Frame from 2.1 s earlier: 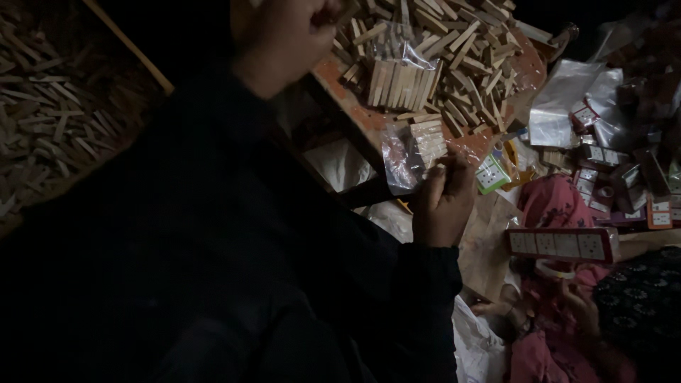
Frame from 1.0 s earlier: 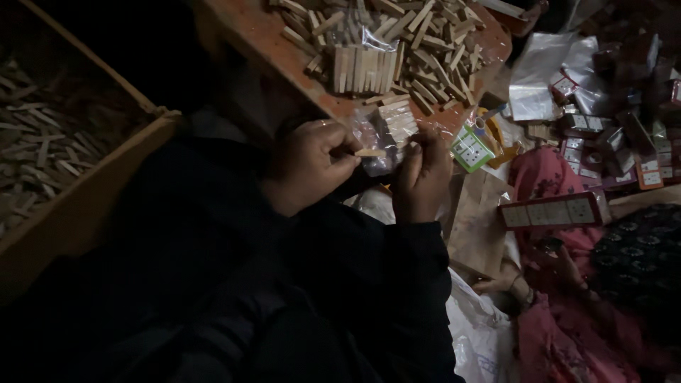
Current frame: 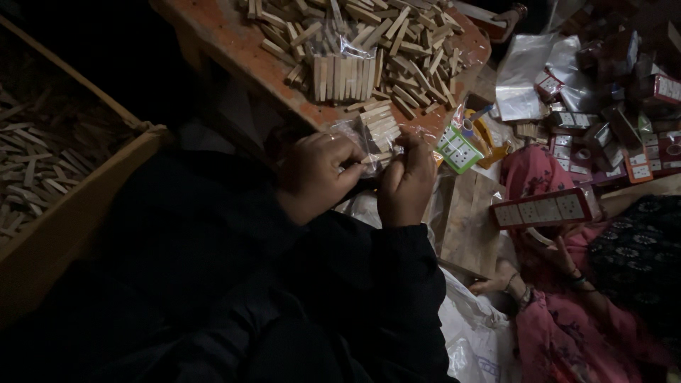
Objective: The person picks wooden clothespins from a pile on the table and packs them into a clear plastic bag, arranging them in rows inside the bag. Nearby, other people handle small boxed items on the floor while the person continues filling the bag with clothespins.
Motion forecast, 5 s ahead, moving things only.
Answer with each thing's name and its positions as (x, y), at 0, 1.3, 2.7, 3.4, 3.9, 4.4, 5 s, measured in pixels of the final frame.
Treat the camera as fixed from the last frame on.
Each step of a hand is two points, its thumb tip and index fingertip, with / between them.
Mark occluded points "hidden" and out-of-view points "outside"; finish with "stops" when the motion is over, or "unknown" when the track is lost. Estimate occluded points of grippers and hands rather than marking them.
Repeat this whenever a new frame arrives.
wooden clothespin: hidden hidden hidden hidden (360, 162) (371, 165) (377, 165)
left hand: (364, 167)/(357, 162) (365, 171)/(369, 163) (309, 52)/(310, 45) (308, 100)/(317, 84) (347, 166)/(349, 156) (360, 171)/(358, 164) (364, 175)/(357, 171)

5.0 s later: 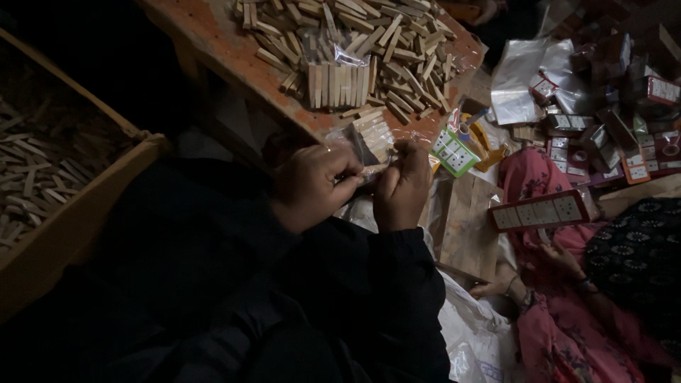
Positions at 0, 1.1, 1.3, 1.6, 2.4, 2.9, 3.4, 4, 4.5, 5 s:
clear plastic bag of wooden clothespins: (367, 141) (375, 142) (378, 141) (379, 141) (377, 154) stops
left hand: (360, 180)/(353, 176) (369, 178)/(379, 160) (375, 178)/(376, 160) (379, 176)/(378, 159) (350, 168)/(358, 139) (348, 159)/(349, 144) (347, 160)/(345, 149) (342, 153)/(339, 137) (349, 174)/(350, 142) (347, 176)/(347, 151)
right hand: (399, 168)/(400, 147) (402, 169)/(399, 146) (401, 170)/(398, 147) (400, 172)/(399, 146) (401, 189)/(420, 174) (368, 192)/(389, 168) (385, 189)/(385, 182) (397, 196)/(394, 188) (389, 199)/(388, 190) (367, 198)/(404, 177)

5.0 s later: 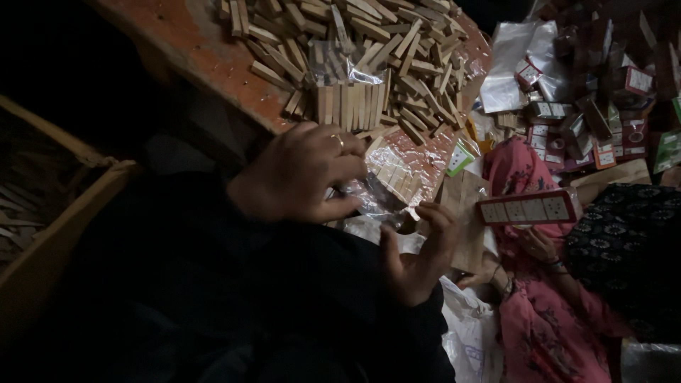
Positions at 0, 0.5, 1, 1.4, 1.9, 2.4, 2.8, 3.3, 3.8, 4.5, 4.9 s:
left hand: (359, 207)/(357, 178) (356, 200)/(362, 179) (358, 190)/(363, 174) (367, 200)/(369, 184) (369, 207)/(368, 192) (374, 203)/(371, 189) (365, 195)/(371, 167) (370, 193)/(368, 177) (366, 194)/(368, 182) (368, 206)/(358, 180) (353, 171)/(356, 169)
right hand: (379, 227)/(420, 206) (369, 222)/(405, 202) (394, 219)/(411, 201) (409, 214)/(426, 203) (412, 206)/(424, 205) (417, 202)/(427, 205) (408, 198)/(418, 189) (406, 201)/(412, 196) (404, 203)/(411, 206) (404, 205)/(411, 196) (403, 215)/(404, 200)

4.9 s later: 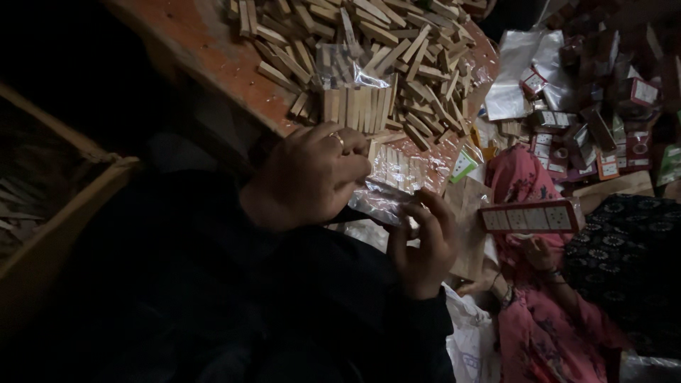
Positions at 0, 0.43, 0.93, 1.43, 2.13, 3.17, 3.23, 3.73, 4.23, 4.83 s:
left hand: (357, 175)/(360, 173) (357, 183)/(360, 179) (363, 184)/(370, 185) (372, 203)/(381, 186) (385, 229)/(393, 193) (392, 243)/(405, 198) (394, 243)/(406, 202) (249, 49)/(243, 38) (277, 82)/(265, 57) (280, 103)/(258, 107)
right hand: (405, 220)/(407, 206) (401, 220)/(406, 210) (396, 219)/(403, 209) (396, 219)/(402, 208) (393, 219)/(401, 209) (384, 225)/(415, 223) (387, 226)/(416, 224) (409, 221)/(433, 212) (411, 218)/(426, 205) (403, 218)/(417, 209)

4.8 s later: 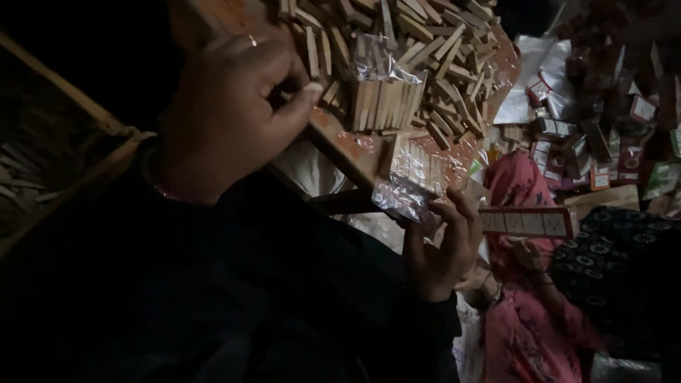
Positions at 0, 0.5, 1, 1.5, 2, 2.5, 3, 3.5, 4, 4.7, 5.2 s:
clear plastic bag of wooden clothespins: (412, 179) (416, 181) (411, 177) (395, 177) (389, 171) (388, 171) (386, 170) (388, 171) (388, 169) (393, 164) (400, 170)
wooden clothespin: (312, 88) (338, 136) (360, 175) (379, 208) (395, 211) (394, 209) (392, 208) (392, 207) (394, 206) stops
left hand: (319, 91)/(295, 93) (376, 232)/(358, 217) (394, 230)/(385, 218) (368, 219)/(353, 216) (381, 221)/(369, 218) (381, 220)/(370, 216) (377, 216)/(368, 214) (375, 215)/(371, 211) (377, 211)/(371, 210) (378, 212)/(368, 206) (377, 210)/(370, 204)
right hand: (418, 215)/(434, 207) (422, 216)/(441, 204) (419, 217)/(430, 222) (430, 210)/(437, 201) (424, 193)/(425, 180) (420, 196)/(431, 178) (418, 195)/(422, 185) (416, 198)/(422, 192) (419, 193)/(422, 181) (413, 189)/(420, 187) (394, 214)/(416, 215)

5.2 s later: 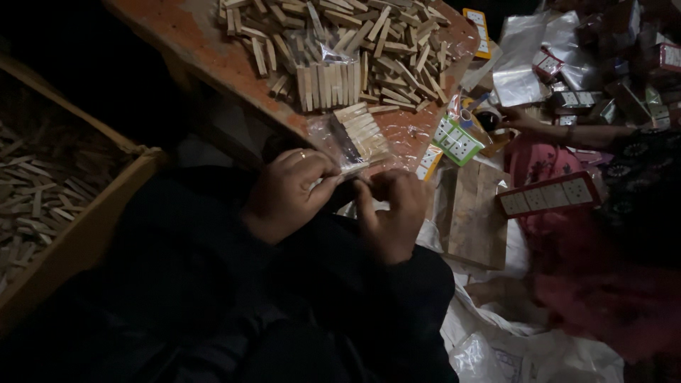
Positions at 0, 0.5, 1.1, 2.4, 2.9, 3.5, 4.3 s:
left hand: (337, 179)/(331, 175) (342, 177)/(334, 171) (345, 177)/(336, 173) (347, 171)/(347, 163) (348, 174)/(345, 168) (339, 176)/(335, 170) (339, 160)/(336, 152)
right hand: (358, 182)/(378, 180) (345, 185)/(361, 181) (351, 181)/(364, 184) (399, 164)/(408, 151) (391, 154)/(393, 149) (379, 157)/(386, 157) (376, 158)/(385, 159)

